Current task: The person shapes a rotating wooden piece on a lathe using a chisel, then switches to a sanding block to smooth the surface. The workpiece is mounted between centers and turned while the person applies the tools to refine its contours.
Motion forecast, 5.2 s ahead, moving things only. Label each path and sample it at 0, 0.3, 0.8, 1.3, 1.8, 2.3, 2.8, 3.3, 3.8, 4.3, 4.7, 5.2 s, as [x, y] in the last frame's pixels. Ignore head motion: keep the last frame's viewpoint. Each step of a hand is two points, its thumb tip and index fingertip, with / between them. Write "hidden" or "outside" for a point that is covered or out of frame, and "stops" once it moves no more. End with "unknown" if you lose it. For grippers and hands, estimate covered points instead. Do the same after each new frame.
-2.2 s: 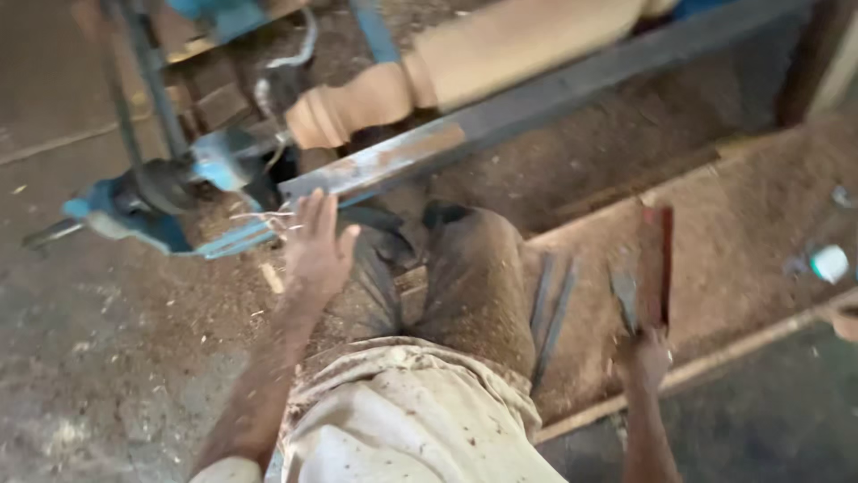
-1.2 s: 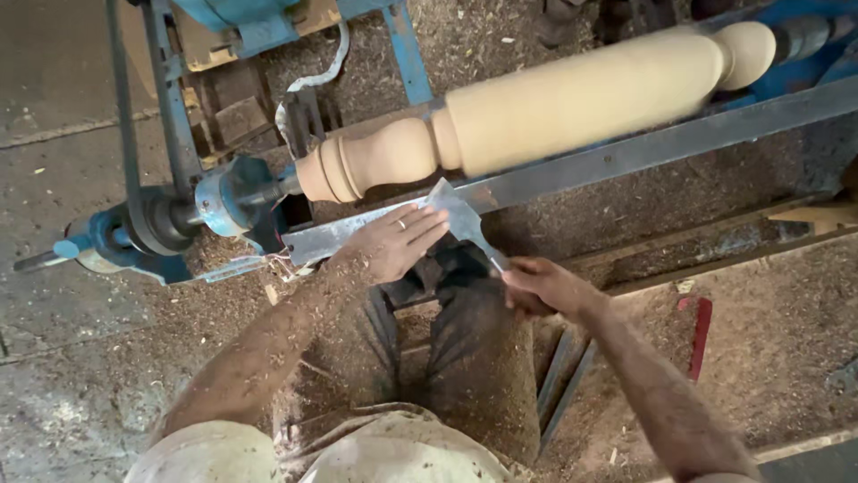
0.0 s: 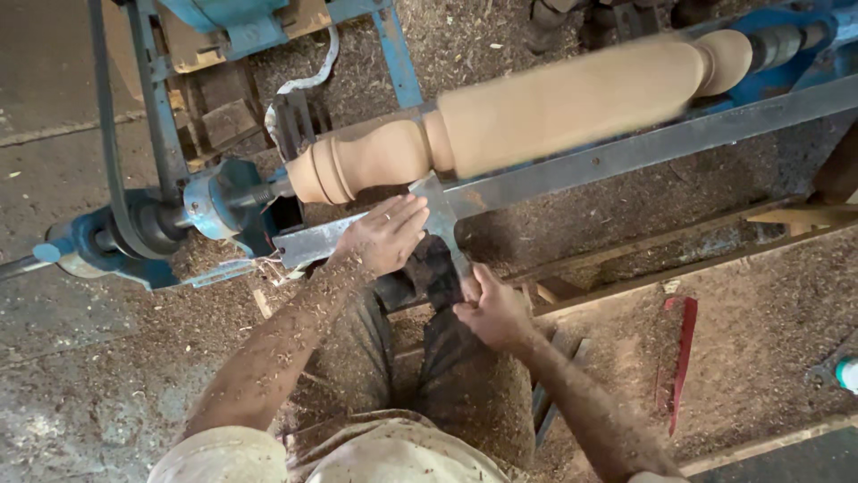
wide flat chisel with wooden handle: [453, 250] [452, 250] [465, 241] [483, 232] [492, 222] [473, 231] [451, 246] [431, 257] [419, 258] [442, 248] [459, 242] [486, 227]
left hand: [421, 236]/[424, 209] [417, 235]/[422, 209] [408, 238]/[431, 206] [412, 239]/[437, 208] [415, 241]/[443, 210] [424, 234]/[437, 202] [421, 233]/[424, 202] [411, 237]/[410, 199] [394, 230]/[398, 200] [412, 231]/[418, 202] [415, 234]/[428, 203] [423, 241]/[441, 209]
right hand: [456, 308]/[476, 264] [455, 306]/[472, 286] [484, 295]/[484, 262] [507, 277]/[507, 258] [527, 268]/[520, 228] [496, 288]/[497, 250] [452, 305]/[467, 279] [413, 310]/[427, 285] [396, 309]/[417, 280] [435, 306]/[444, 279] [466, 297]/[472, 266] [513, 275]/[513, 239]

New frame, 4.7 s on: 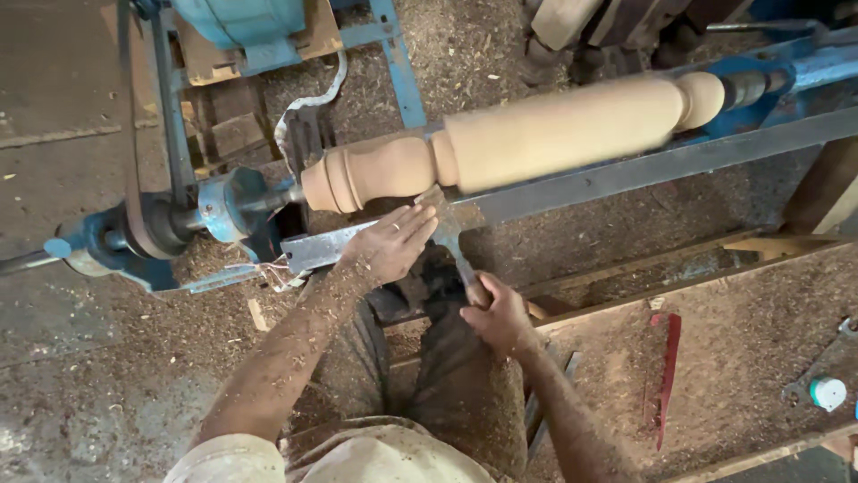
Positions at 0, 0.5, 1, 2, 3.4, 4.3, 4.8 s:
wide flat chisel with wooden handle: [459, 256] [484, 244] [488, 242] [468, 255] [603, 375] [627, 407] [627, 407]
narrow dark steel chisel: [531, 409] [531, 409] [531, 409] [531, 409] [531, 409] [554, 435] [445, 297]
left hand: [420, 245]/[434, 216] [426, 252]/[446, 223] [428, 252]/[447, 223] [422, 243]/[433, 215] [428, 182]/[421, 129] [342, 307]/[326, 277] [426, 273]/[459, 250]
right hand: [465, 309]/[471, 279] [510, 289]/[510, 256] [517, 284]/[507, 259] [469, 307]/[478, 264] [572, 406]/[585, 411] [535, 467]/[541, 460] [453, 340]/[443, 334]

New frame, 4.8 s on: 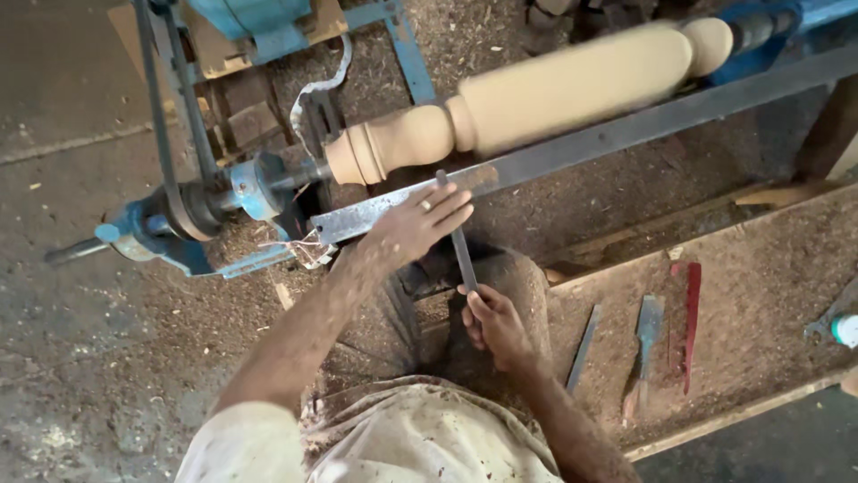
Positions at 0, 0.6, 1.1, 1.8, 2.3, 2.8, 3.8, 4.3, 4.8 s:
narrow dark steel chisel: [461, 250] [468, 238] [474, 235] [472, 239] [470, 236] [477, 230] [473, 233] [461, 239] [470, 236]
left hand: [441, 225]/[473, 199] [456, 210]/[479, 181] [454, 209]/[469, 181] [456, 209]/[478, 181] [457, 208]/[471, 179] [455, 199]/[460, 174] [457, 202]/[462, 176] [450, 212]/[465, 181] [448, 205]/[453, 179]
right hand: [472, 296]/[460, 292] [479, 284]/[479, 257] [492, 278]/[487, 251] [480, 285]/[480, 257] [482, 279]/[480, 252] [498, 274]/[488, 245] [491, 275]/[485, 246] [466, 286]/[468, 257] [484, 278]/[481, 251]

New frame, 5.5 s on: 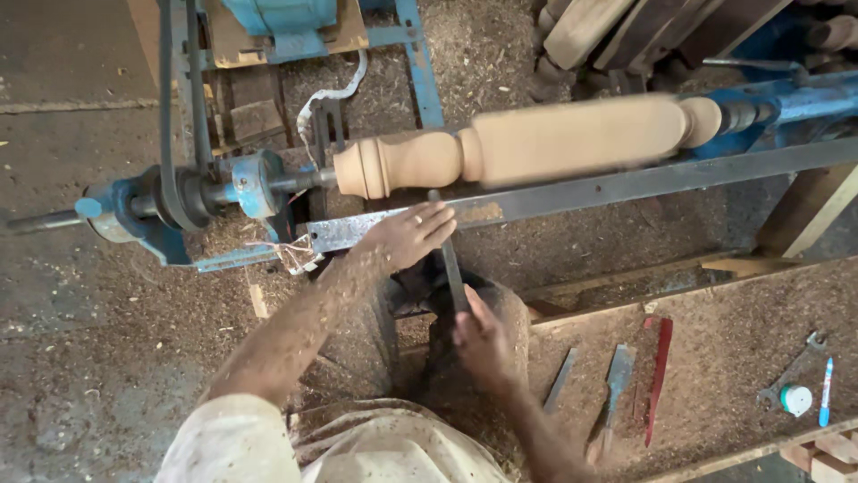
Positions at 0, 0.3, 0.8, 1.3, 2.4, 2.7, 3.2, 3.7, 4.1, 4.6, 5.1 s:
narrow dark steel chisel: [452, 268] [447, 265] [452, 263] [456, 260] [437, 264] [443, 262] [450, 254] [456, 251] [420, 272] stops
left hand: [442, 237]/[465, 211] [444, 240]/[468, 215] [446, 238]/[458, 212] [444, 232]/[454, 208] [430, 242]/[452, 215] [430, 238]/[445, 210] [430, 230]/[439, 204] [438, 237]/[439, 206] [398, 247]/[420, 220] [402, 242]/[417, 219] [406, 249]/[426, 222]
right hand: [459, 312]/[460, 281] [446, 313]/[454, 283] [461, 314]/[463, 285] [469, 307]/[468, 277] [437, 312]/[444, 283] [453, 310]/[455, 281] [470, 296]/[465, 264] [485, 285]/[474, 259] [430, 317]/[429, 286] [430, 314]/[430, 286] [436, 317]/[437, 286]

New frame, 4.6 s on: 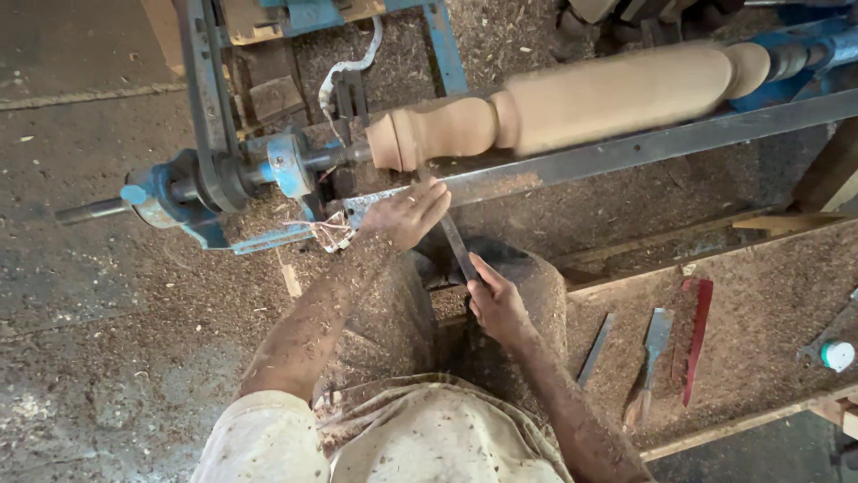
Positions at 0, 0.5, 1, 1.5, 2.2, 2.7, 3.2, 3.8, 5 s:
narrow dark steel chisel: [456, 241] [460, 242] [467, 235] [466, 233] [459, 231] [456, 232] [449, 234] [455, 233] [437, 249]
left hand: [440, 213]/[456, 189] [445, 220]/[464, 191] [447, 210]/[458, 184] [450, 210]/[459, 186] [442, 204]/[454, 181] [443, 204]/[455, 181] [448, 204]/[459, 179] [451, 215]/[474, 188] [424, 232]/[443, 208]
right hand: [469, 284]/[466, 257] [475, 287]/[474, 257] [489, 276]/[482, 246] [489, 277]/[485, 247] [479, 277]/[476, 249] [469, 278]/[469, 251] [455, 282]/[460, 256] [456, 284]/[462, 258] [453, 297]/[450, 270]

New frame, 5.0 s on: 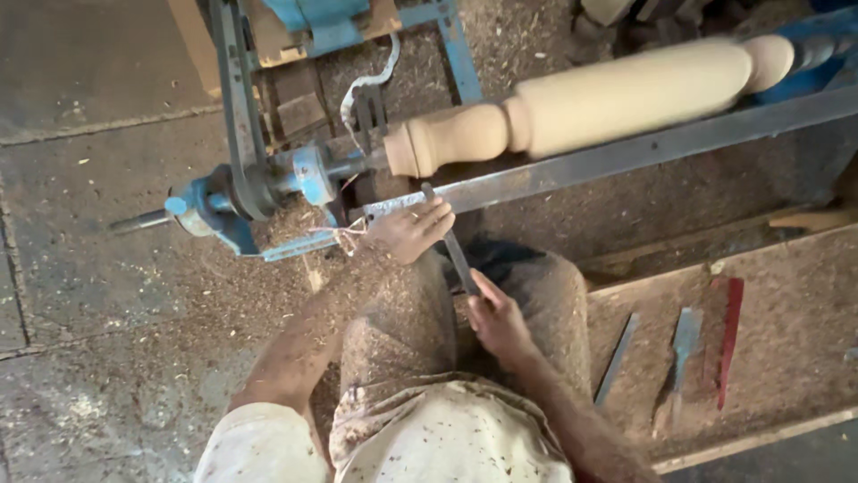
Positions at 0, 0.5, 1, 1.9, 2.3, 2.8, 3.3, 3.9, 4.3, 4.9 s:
narrow dark steel chisel: [454, 251] [438, 249] [437, 249] [438, 252] [438, 250] [441, 246] [442, 241] [445, 239] [433, 247] [442, 241]
left hand: [440, 233]/[458, 210] [423, 230]/[444, 206] [430, 223]/[445, 201] [425, 228]/[438, 203] [430, 221]/[443, 201] [423, 219]/[436, 195] [425, 213]/[436, 190] [427, 213]/[429, 190] [437, 223]/[438, 201] [426, 213]/[431, 192]
right hand: [471, 298]/[468, 271] [441, 301]/[450, 274] [443, 300]/[453, 272] [445, 298]/[452, 270] [446, 295]/[453, 268] [450, 291]/[451, 264] [456, 284]/[455, 255] [467, 278]/[463, 249] [435, 294]/[445, 264] [457, 286]/[455, 256]

